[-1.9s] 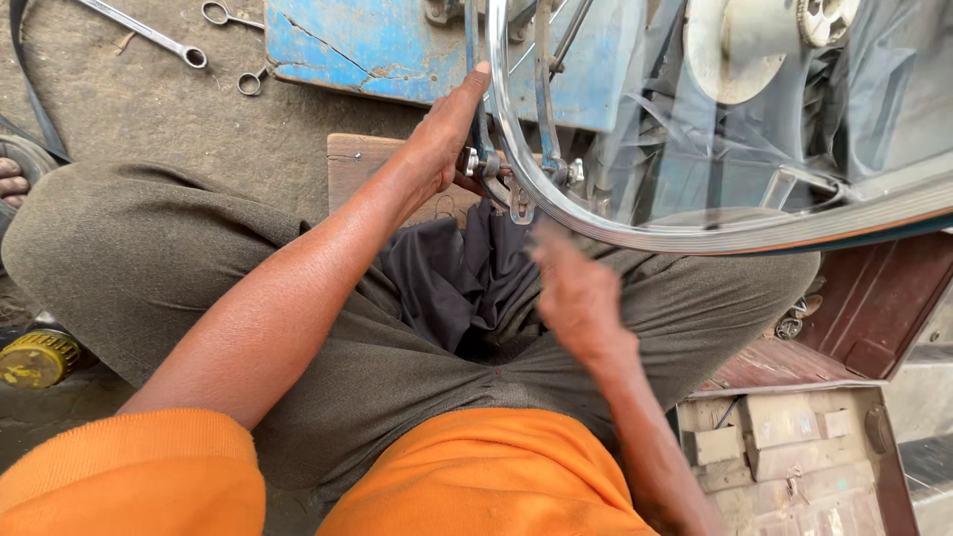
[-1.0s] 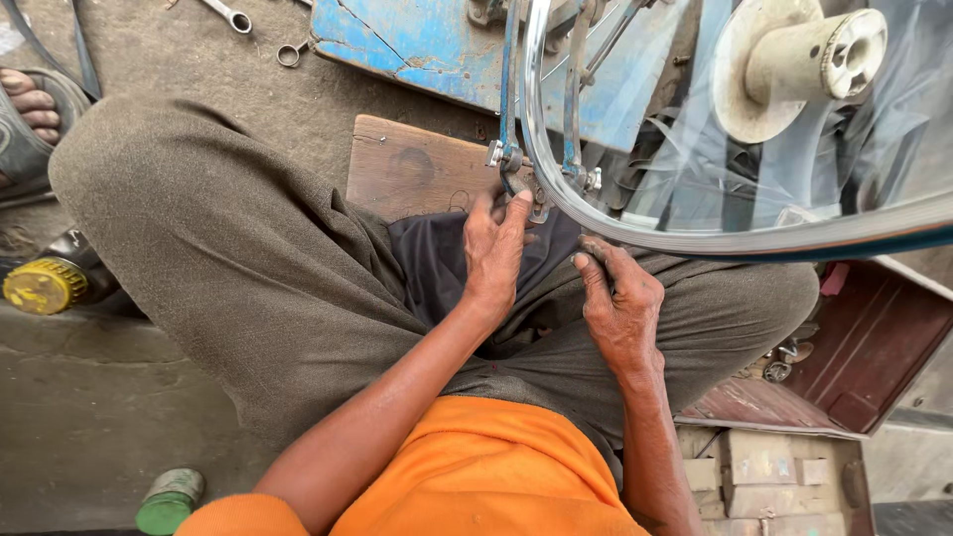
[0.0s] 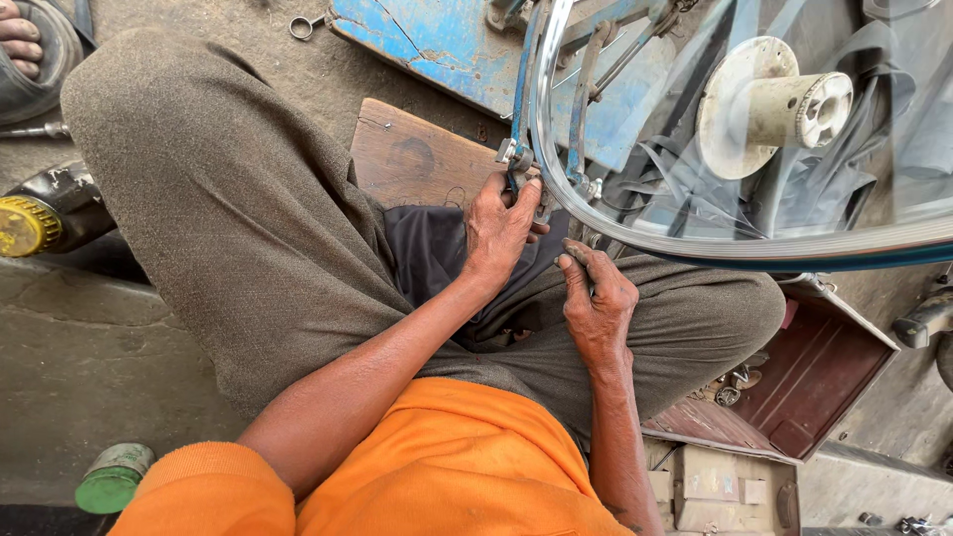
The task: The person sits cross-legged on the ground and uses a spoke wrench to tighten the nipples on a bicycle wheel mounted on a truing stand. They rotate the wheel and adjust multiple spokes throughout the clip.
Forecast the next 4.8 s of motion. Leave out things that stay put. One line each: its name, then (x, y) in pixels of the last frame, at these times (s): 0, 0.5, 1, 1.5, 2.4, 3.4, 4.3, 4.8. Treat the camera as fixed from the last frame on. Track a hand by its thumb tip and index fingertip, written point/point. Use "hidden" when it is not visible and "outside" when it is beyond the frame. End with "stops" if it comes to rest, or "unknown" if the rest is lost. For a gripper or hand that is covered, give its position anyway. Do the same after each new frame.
bicycle wheel with blue and silver rim: (722, 119) (722, 119) (724, 117) (726, 118) (734, 120) (794, 124) (807, 104) (784, 115)
round metal spoke wrench: hidden hidden (644, 285) (638, 281) (634, 279) (630, 278) (633, 273) (622, 271)
right hand: (562, 258)/(568, 242) (579, 255)/(591, 236) (605, 244)/(654, 208) (602, 240)/(649, 205) (599, 235)/(631, 211) (599, 235)/(614, 218) stops

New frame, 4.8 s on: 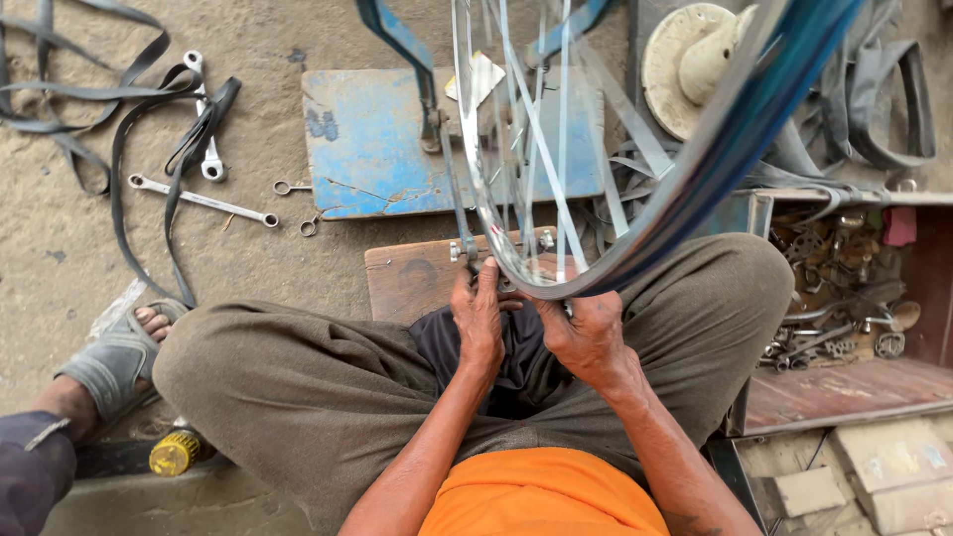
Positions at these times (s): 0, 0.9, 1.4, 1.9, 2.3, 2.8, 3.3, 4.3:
bicycle wheel with blue and silver rim: (610, 127) (599, 185) (596, 198) (598, 190) (590, 197) (602, 197) (598, 209) (596, 196)
right hand: (531, 288)/(533, 271) (602, 301)/(605, 281) (618, 279)/(610, 252) (535, 299)/(542, 271) (527, 287)/(529, 268) (521, 280)/(520, 262) (526, 292)/(529, 279) (574, 294)/(589, 265)

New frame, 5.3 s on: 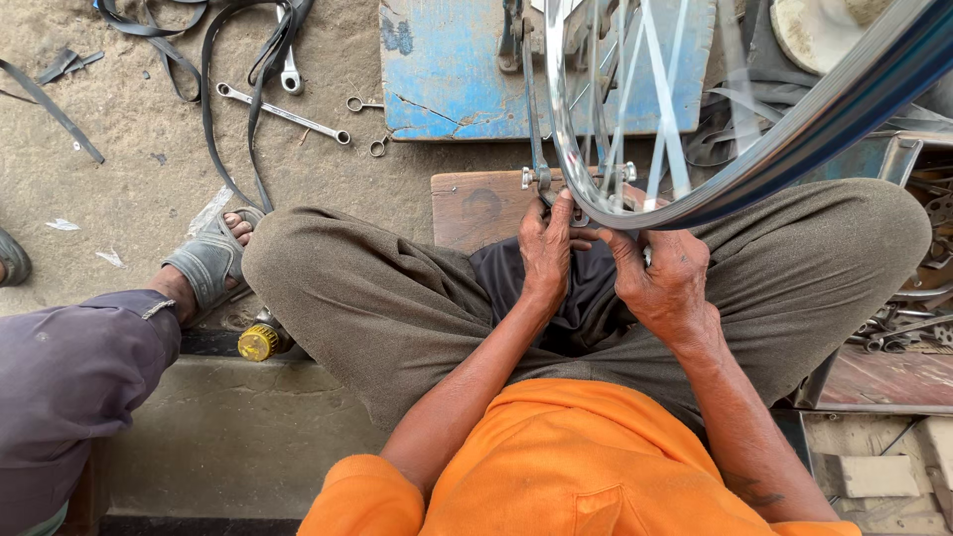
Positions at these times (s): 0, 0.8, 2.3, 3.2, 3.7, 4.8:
bicycle wheel with blue and silver rim: (700, 89) (688, 107) (702, 101) (693, 95) (724, 86) (732, 79)
left hand: (564, 193)/(569, 208) (559, 196)/(574, 201) (559, 195)/(576, 201) (566, 50)/(559, 25) (629, 77)/(611, 17) (624, 84)/(608, 44)
right hand: (605, 229)/(624, 193) (612, 218)/(619, 201) (614, 218)/(621, 200) (623, 225)/(631, 203) (608, 224)/(617, 202) (672, 208)/(658, 210)

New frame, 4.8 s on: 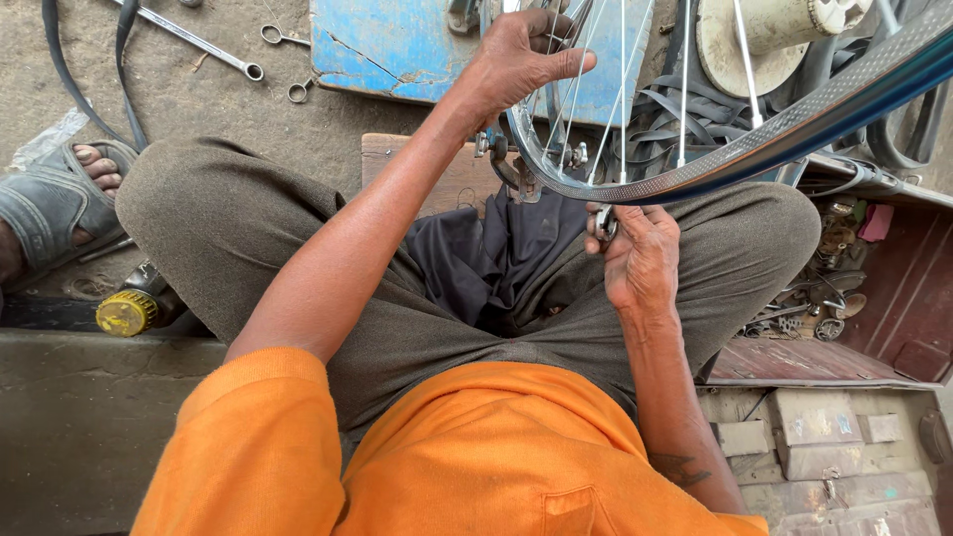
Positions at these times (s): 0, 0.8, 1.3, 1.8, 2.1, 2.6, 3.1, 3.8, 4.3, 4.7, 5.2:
bicycle wheel with blue and silver rim: (677, 82) (681, 74) (674, 72) (675, 67) (674, 67) (683, 66) (687, 55) (686, 70) stops
round metal spoke wrench: (605, 223) (574, 132) (563, 103) (565, 88) (546, 121) (545, 130) (550, 142) (550, 140) (557, 138) (557, 134) (572, 152)
left hand: (588, 68)/(570, 29) (588, 69)/(568, 35) (564, 48)/(568, 31) (556, 69)/(557, 54) (548, 104)/(562, 73) (544, 122)/(547, 111) (552, 147)/(536, 129) (558, 137)/(546, 111) (568, 136)/(551, 87) (558, 136)/(541, 77) (571, 73)/(555, 67)
right hand: (625, 192)/(611, 193) (586, 142)/(594, 109) (586, 112)/(589, 86) (584, 104)/(593, 75) (564, 132)/(568, 107) (554, 143)/(561, 122) (571, 156)/(575, 131) (563, 156)/(564, 140) (556, 148)/(558, 124) (545, 139)/(545, 112) (577, 151)/(581, 137)

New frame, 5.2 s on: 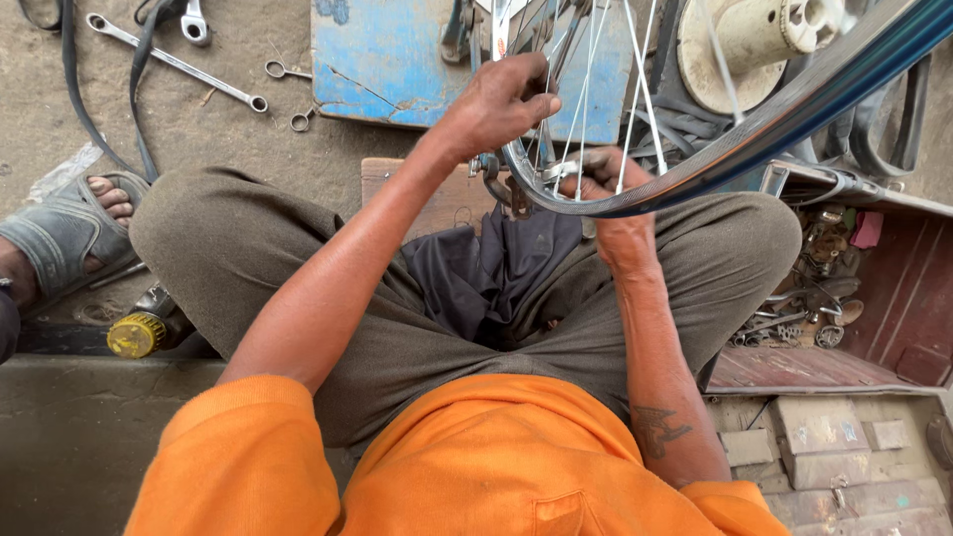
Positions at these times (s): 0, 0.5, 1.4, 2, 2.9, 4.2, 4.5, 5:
bicycle wheel with blue and silver rim: (663, 89) (656, 97) (656, 96) (656, 97) (652, 94) stops
round metal spoke wrench: (561, 173) (544, 153) (545, 154) (543, 162) (536, 159) (527, 151) stops
left hand: (558, 101)/(543, 95) (557, 93)/(564, 78) (546, 161)/(559, 132) (563, 152)/(527, 157) (555, 112)/(552, 106) (557, 102)/(534, 66) (540, 119)/(528, 118) (535, 154)/(541, 126)
right hand: (566, 172)/(570, 159) (549, 160)/(563, 139) (564, 167)/(566, 147) (558, 170)/(556, 154) (547, 158)/(539, 145) (534, 151)/(542, 138) (535, 150)/(545, 146) (560, 173)/(561, 155)

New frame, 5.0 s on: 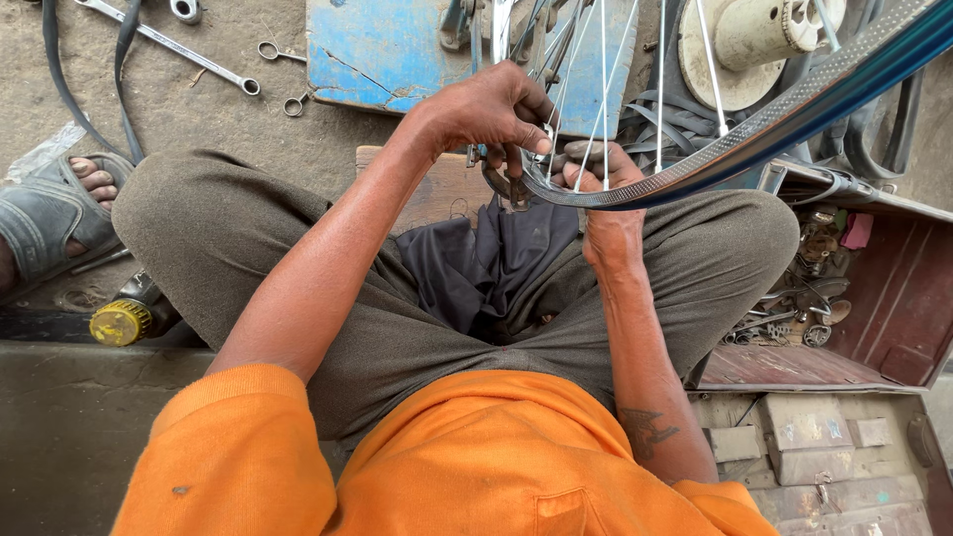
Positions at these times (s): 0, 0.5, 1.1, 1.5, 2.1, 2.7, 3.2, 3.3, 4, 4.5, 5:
bicycle wheel with blue and silver rim: (663, 89) (674, 85) (671, 85) (665, 86) (661, 90) (665, 92) (670, 82) (669, 74) (679, 70) (676, 66) (667, 80)
round metal spoke wrench: (541, 144) (547, 137) (545, 140) (604, 134) (534, 140) (538, 140) (552, 148) (554, 149) (553, 157) (551, 164) (599, 157)
left hand: (545, 144)/(551, 117) (558, 147)/(537, 118) (557, 52)/(540, 37) (580, 78)/outside (565, 77)/(543, 26) (547, 154)/(538, 122) (557, 148)/(535, 124) (556, 146)/(537, 116) (565, 145)/(543, 126) (576, 97)/(545, 74) (576, 81)/(550, 8)
right hand: (571, 164)/(572, 146) (559, 161)/(566, 136) (548, 151)/(562, 129) (608, 142)/(619, 118) (547, 139)/(550, 126) (571, 159)/(577, 139) (570, 164)/(574, 148) (567, 165)/(563, 147) (570, 150)/(550, 155) (567, 167)/(553, 150) (607, 161)/(609, 139)

